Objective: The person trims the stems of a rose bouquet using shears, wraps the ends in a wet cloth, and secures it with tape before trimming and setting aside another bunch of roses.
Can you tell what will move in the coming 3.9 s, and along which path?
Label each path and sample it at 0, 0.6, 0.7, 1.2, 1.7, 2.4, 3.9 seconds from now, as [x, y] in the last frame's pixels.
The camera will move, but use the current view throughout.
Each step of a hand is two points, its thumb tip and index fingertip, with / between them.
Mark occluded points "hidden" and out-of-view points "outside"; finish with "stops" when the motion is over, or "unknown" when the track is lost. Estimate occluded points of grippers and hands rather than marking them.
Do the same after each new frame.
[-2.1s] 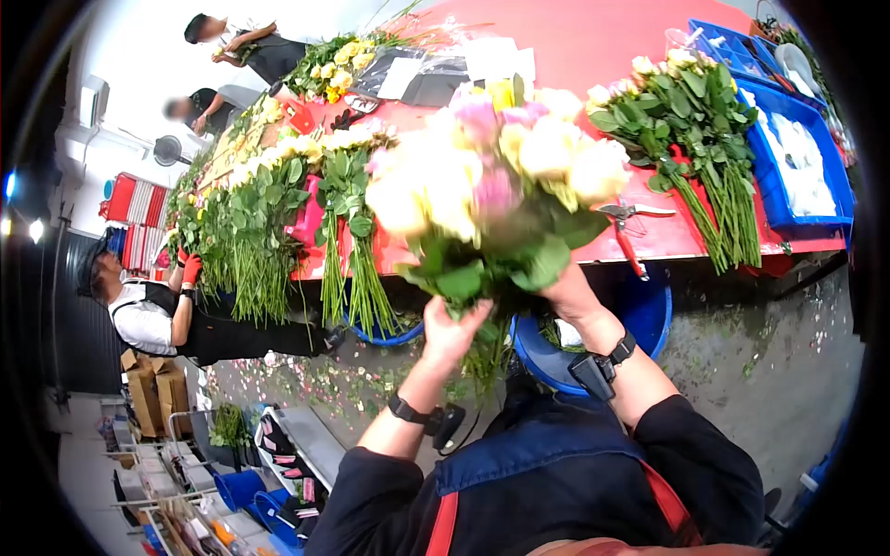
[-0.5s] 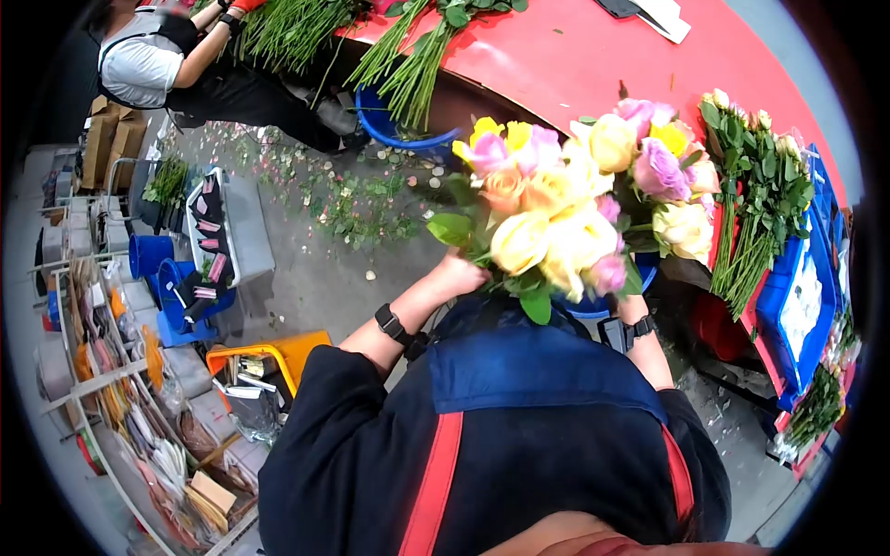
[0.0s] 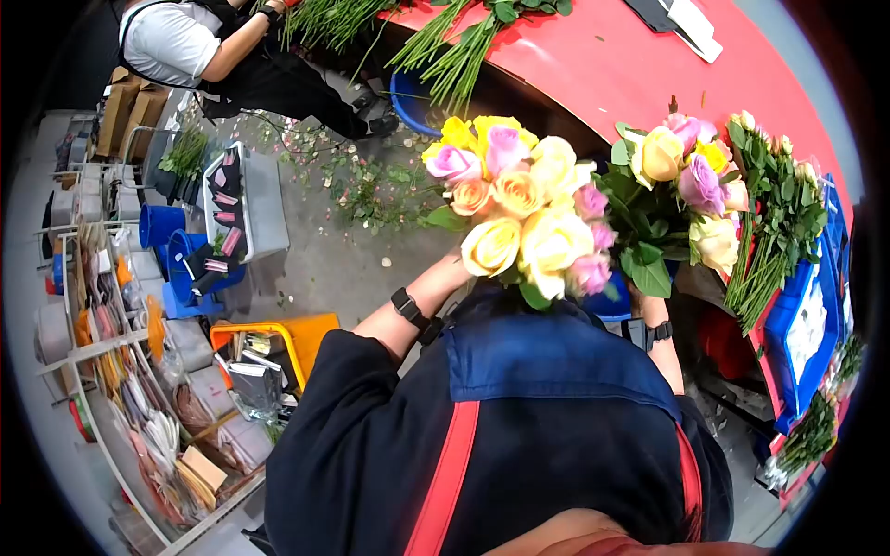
small bunch of mixed roses: [515, 215] [527, 189] [544, 199] [506, 232] [496, 195] [446, 163] [476, 140]
large bunch of mixed roses: [667, 202] [659, 184] [653, 183] [622, 182] [619, 168] [580, 176] [505, 124]
left hand: [519, 244]/[525, 217] [526, 249]/[533, 213] [536, 249]/[544, 213] [519, 247]/[528, 211] [537, 237]/[546, 201] [508, 227]/[513, 192] [505, 164]/[505, 144]
right hand: [626, 242]/[632, 220] [601, 225]/[609, 199] [593, 226]/[600, 200] [579, 238]/[581, 209] [589, 239]/[595, 208] [595, 243]/[596, 213] [691, 220]/[725, 203]

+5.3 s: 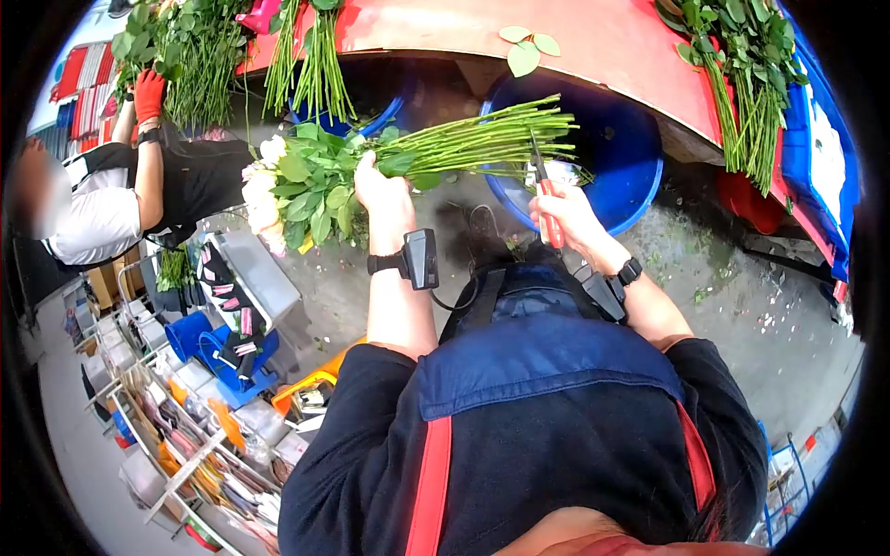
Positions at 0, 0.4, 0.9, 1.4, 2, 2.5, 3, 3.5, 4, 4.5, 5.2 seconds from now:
small bunch of mixed roses: [373, 170] [373, 172] [382, 176] [381, 175] [391, 176] [390, 179] [394, 177] [397, 187] [397, 196] [399, 203] [403, 215]
large bunch of mixed roses: [378, 153] [380, 155] [396, 160] [396, 152] [409, 158] [407, 161] [421, 157] [425, 167] [417, 180] [419, 189] [425, 198]
red-handled pruning shears: [544, 188] [549, 201] [544, 185] [551, 205] [549, 191] [552, 190] [545, 185] [546, 186] [552, 197] [565, 212] [569, 211]
left hand: [373, 152]/[379, 146] [384, 163]/[381, 151] [402, 179]/[386, 158] [394, 181]/[383, 164] [408, 190]/[396, 169] [399, 181]/[397, 169] [412, 196]/[406, 176] [414, 208]/[410, 185] [408, 200]/[403, 186] [419, 200]/[403, 195] [427, 212]/[408, 205]
right hand: [536, 203]/[532, 196] [541, 218]/[537, 213] [533, 199]/[527, 188] [539, 216]/[533, 201] [536, 202]/[538, 176] [543, 207]/[539, 193] [531, 199]/[532, 169] [535, 200]/[533, 161] [541, 206]/[542, 167] [552, 221]/[549, 191] [560, 220]/[554, 189]

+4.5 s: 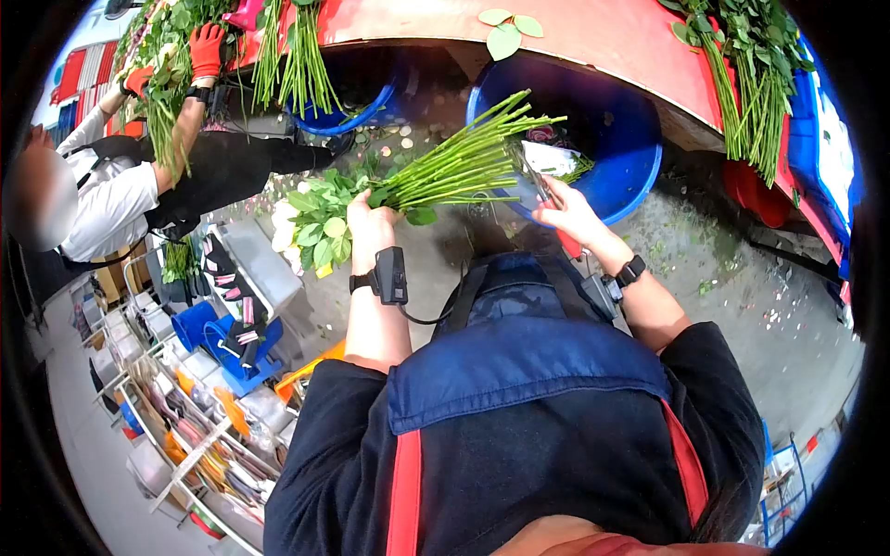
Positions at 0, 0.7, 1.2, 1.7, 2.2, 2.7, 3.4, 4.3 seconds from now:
small bunch of mixed roses: [378, 195] [383, 207] [384, 211] [386, 205] [530, 77] [585, 0] outside outside
large bunch of mixed roses: [384, 182] [389, 193] [388, 196] [388, 179] [591, 57] [723, 4] [752, 25] [748, 29]
red-handled pruning shears: [548, 202] [553, 201] [538, 172] [618, 30] stops
left hand: [398, 191]/[383, 186] [406, 203]/[389, 196] [398, 211]/[391, 197] [389, 182]/[393, 177] [555, 61]/[558, 56] outside outside [444, 21]/[453, 14]
right hand: [534, 211]/[533, 179] [542, 210]/[537, 177] [532, 188]/[526, 174] [603, 48]/[625, 20] [614, 138]/[581, 119] [717, 86]/[703, 67] [744, 62]/[755, 65] [495, 130]/[501, 124]

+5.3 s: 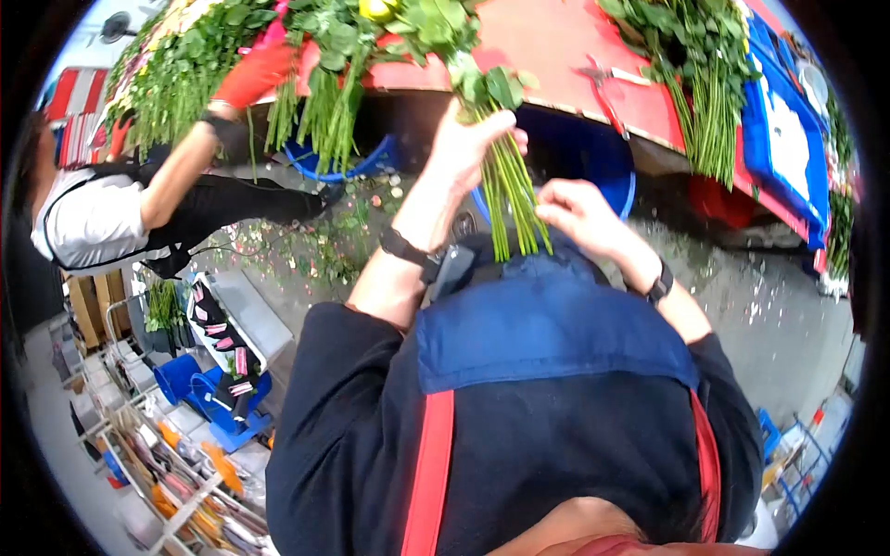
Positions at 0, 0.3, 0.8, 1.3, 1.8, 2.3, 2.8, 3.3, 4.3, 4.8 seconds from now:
small bunch of mixed roses: [473, 83] [487, 100] [515, 94] [524, 48] [456, 11] [340, 48] [377, 83] [425, 100] [404, 109] [383, 97]
red-handled pruning shears: [604, 81] [604, 81] [604, 81] [604, 81] [604, 81] [604, 79] [550, 144] [566, 167] [574, 168] [562, 150]
left hand: [512, 114]/[500, 103] [509, 104]/[509, 110] [528, 104]/[529, 102] [546, 45]/[544, 58] [567, 107]/[562, 113] [453, 48]/[456, 49] [461, 60]/[465, 53] [512, 100]/[517, 97] [515, 94]/[522, 102] [486, 84]/[493, 86]
right hand: [539, 213]/[543, 211] [541, 199]/[544, 208] [549, 205]/[556, 213] [571, 166]/[568, 145] [559, 164]/[556, 158] [608, 117]/[621, 69] [557, 157]/[542, 136] [562, 177]/[552, 163] [572, 177]/[557, 151] [551, 161]/[540, 140]

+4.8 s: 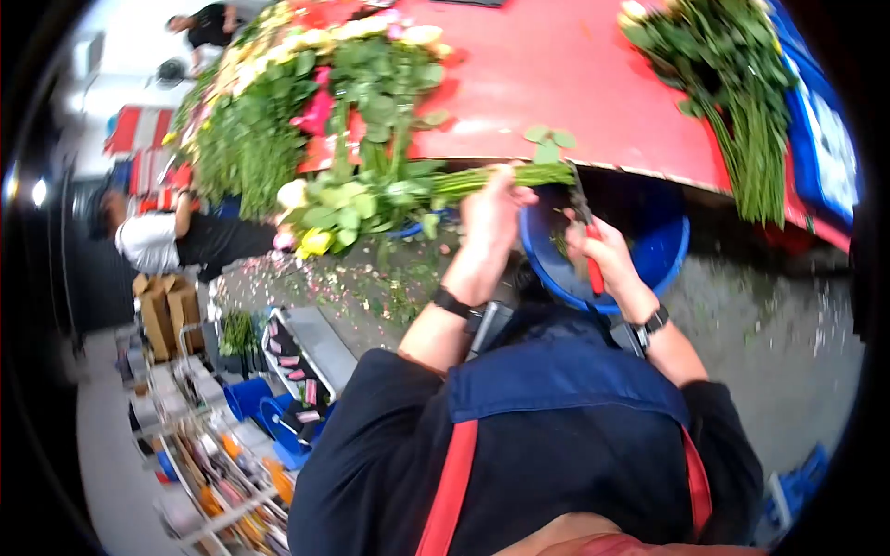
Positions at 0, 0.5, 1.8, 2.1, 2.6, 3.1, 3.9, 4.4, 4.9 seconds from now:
small bunch of mixed roses: [410, 192] [409, 201] [353, 190] [411, 158] [636, 69] hidden hidden [742, 74] [786, 91]
large bunch of mixed roses: [734, 90] [734, 90] [734, 90] [734, 90] [734, 90] [734, 90] [700, 55] [651, 64] [587, 85]
red-handled pruning shears: [588, 227] [550, 216] [514, 182] [612, 153] [633, 123] stops
left hand: [505, 169]/[514, 167] [467, 170]/[473, 165] [408, 164]/[416, 152] [465, 162]/[464, 153] [701, 176]/[701, 168] [767, 160]/[740, 132] [739, 126]/[737, 114] [717, 138]/[712, 121] [653, 149]/[646, 133]
right hand: [575, 242]/[568, 215] [542, 235]/[532, 207] [504, 198]/[492, 181] [589, 162]/[600, 137] [705, 199]/[703, 177] [805, 213]/[805, 210] [814, 234]/[813, 235] [738, 173]/[737, 172] [776, 177]/[783, 171]

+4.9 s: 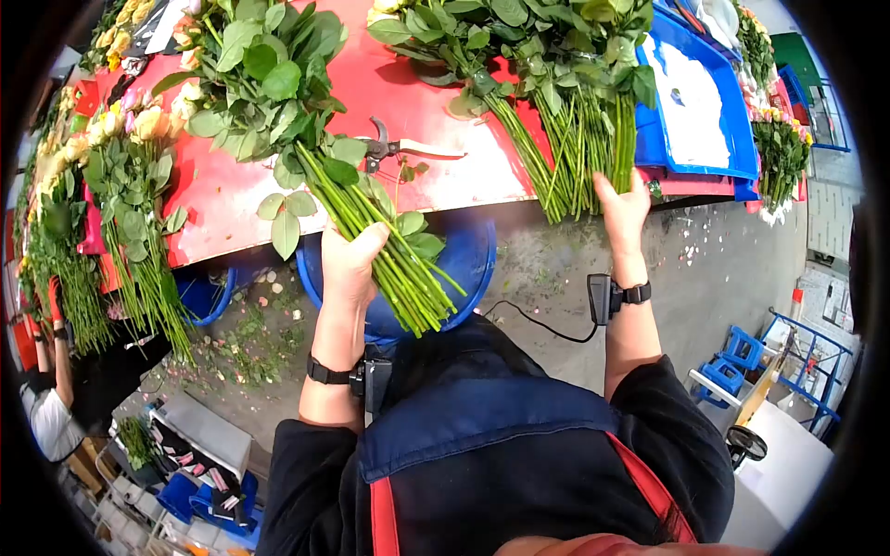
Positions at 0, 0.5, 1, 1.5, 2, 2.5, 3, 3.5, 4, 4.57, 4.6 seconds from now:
small bunch of mixed roses: [622, 63] [681, 81] [683, 111] [723, 157] [614, 95] [596, 84] [596, 84] [596, 84] hidden hidden hidden
large bunch of mixed roses: [299, 146] [327, 130] [452, 83] [547, 66] [538, 79] stops
bunch of peach and cream roses: hidden hidden hidden hidden hidden [129, 239] [129, 239] [122, 244] [121, 229] [105, 265] [105, 267]
left hand: [384, 225]/[373, 200] [413, 221]/[404, 193] [525, 181]/[514, 146] [573, 134]/[549, 116] [584, 143]/[518, 94] [547, 170]/[499, 128] [325, 273]/[318, 264] [123, 245]/[120, 245] [121, 214]/[119, 219] [116, 265]/[120, 253] [119, 269]/[122, 257]
right hand: [599, 174]/[611, 163] [665, 165]/[669, 159] [656, 201]/[661, 195] [662, 230]/[665, 230] [600, 198]/[607, 192] [603, 206]/[606, 200] [644, 206]/[650, 194] [227, 311]/[233, 308] [149, 237]/[160, 225] [165, 259]/[163, 230] [169, 263]/[166, 232]

